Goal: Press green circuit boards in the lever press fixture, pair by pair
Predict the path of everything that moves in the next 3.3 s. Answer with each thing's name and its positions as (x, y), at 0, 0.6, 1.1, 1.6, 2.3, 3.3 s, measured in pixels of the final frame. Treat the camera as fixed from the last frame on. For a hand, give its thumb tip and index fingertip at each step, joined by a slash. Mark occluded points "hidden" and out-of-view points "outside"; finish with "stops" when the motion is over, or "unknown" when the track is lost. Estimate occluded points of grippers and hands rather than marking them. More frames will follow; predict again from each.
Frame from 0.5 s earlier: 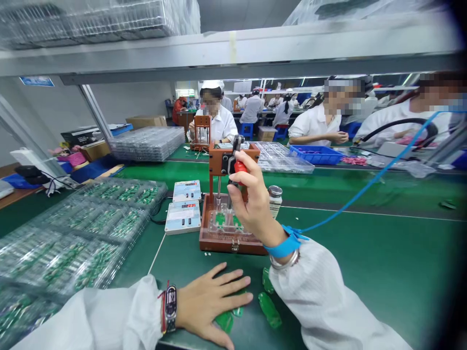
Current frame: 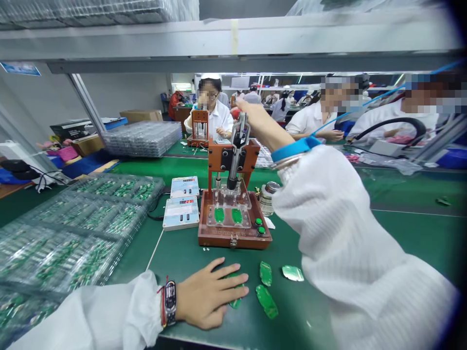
green circuit board: (219, 215) (219, 215) (221, 214) (249, 206) (291, 192) (291, 192)
green circuit board: (236, 216) (237, 218) hidden hidden (298, 194) (298, 194)
green circuit board: (216, 301) (216, 301) (216, 301) (215, 273) (217, 215) (219, 213)
green circuit board: hidden hidden (228, 270) (228, 270) (228, 270) (237, 216)
left hand: (229, 315)/(251, 294) (234, 330)/(244, 273) (205, 300)/(225, 265) (203, 295)/(222, 281) (217, 212)/(220, 206) (219, 221)/(219, 208)
right hand: (241, 94)/(236, 105) (235, 221)/(227, 215) (220, 223)/(213, 215) unknown

